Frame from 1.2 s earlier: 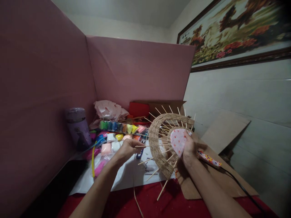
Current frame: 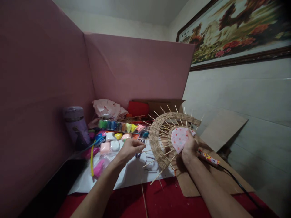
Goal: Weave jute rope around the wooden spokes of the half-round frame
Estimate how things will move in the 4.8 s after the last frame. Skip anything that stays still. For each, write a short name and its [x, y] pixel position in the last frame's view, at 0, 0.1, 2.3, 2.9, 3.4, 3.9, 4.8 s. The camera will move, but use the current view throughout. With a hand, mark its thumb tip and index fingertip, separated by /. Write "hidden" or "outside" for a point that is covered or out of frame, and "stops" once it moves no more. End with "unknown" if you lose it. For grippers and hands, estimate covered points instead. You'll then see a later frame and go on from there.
half-round woven frame with wooden spokes: [170, 138] [170, 138] hidden [175, 133] [175, 133] [173, 133] [169, 136]
jute rope strand: [142, 183] [141, 184] [149, 182] [148, 183] [151, 191] [152, 197] [152, 179]
left hand: [147, 147]/[146, 148] [147, 147]/[146, 148] [155, 156]/[157, 153] [152, 157]/[156, 154] [153, 160]/[156, 159] [153, 165]/[159, 158] [143, 143]/[143, 143]

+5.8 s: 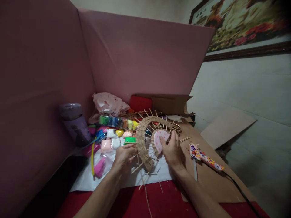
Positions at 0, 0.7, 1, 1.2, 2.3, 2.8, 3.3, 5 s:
left hand: [140, 151]/[140, 146] [139, 150]/[136, 144] [140, 151]/[137, 144] [139, 151]/[137, 145] [140, 153]/[138, 147] [140, 153]/[142, 147] [140, 143]/[141, 147] [136, 138]/[140, 140]
right hand: [162, 136]/[170, 130] [139, 149]/[139, 149] [138, 150]/[139, 151] [137, 150]/[139, 151] [150, 135]/[150, 137] [172, 163]/[180, 174] [204, 208]/[204, 210] unknown

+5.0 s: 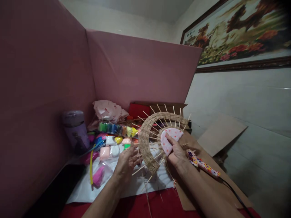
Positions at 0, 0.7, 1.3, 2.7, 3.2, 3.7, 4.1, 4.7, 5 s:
jute rope strand: [145, 188] [151, 189] [144, 197] [139, 196] [141, 198] [141, 200] [142, 205] [143, 211] [144, 212]
left hand: [136, 145]/[140, 146] [153, 161]/[151, 162] [150, 156]/[149, 160] [147, 158]/[146, 162] [147, 157]/[147, 160] [146, 157]/[147, 159] [147, 160]/[150, 160] [148, 165]/[151, 163] [149, 166]/[152, 163]

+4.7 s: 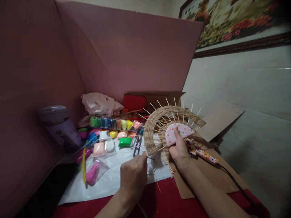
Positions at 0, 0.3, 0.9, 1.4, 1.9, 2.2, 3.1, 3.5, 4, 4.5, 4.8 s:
half-round woven frame with wooden spokes: [168, 126] [168, 126] [171, 125] [169, 126] [166, 127] [168, 127] [163, 131] [162, 132] [159, 135] [157, 137] [157, 137]
jute rope strand: [140, 206] [140, 207] [143, 206] [141, 200] [136, 197] [140, 189] [139, 192] [142, 191] [140, 188] stops
left hand: [143, 159]/[148, 156] [145, 159]/[148, 157] [148, 161]/[151, 159] [147, 154]/[149, 152] [138, 149]/[140, 146] [137, 147]/[137, 148] [139, 149]/[139, 150] [139, 149]/[140, 149] [132, 144]/[134, 144] [131, 141]/[131, 145] [129, 142]/[129, 142]
right hand: [176, 127]/[175, 126] [177, 127]/[176, 127] [181, 126]/[179, 126] [179, 127]/[176, 126] [176, 126]/[174, 126] [177, 126]/[175, 126] [172, 127]/[169, 127] [169, 129]/[167, 128] [166, 132]/[164, 129] [163, 133]/[161, 131] [163, 132]/[162, 131]

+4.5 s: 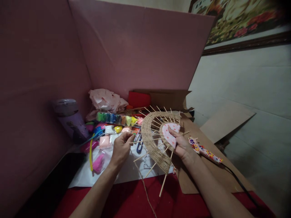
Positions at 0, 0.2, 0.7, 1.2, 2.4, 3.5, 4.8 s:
left hand: [135, 136]/[135, 139] [133, 136]/[133, 137] [134, 136]/[135, 138] [128, 137]/[130, 139] [132, 137]/[131, 138] [130, 139]/[133, 139] [132, 136]/[133, 136]

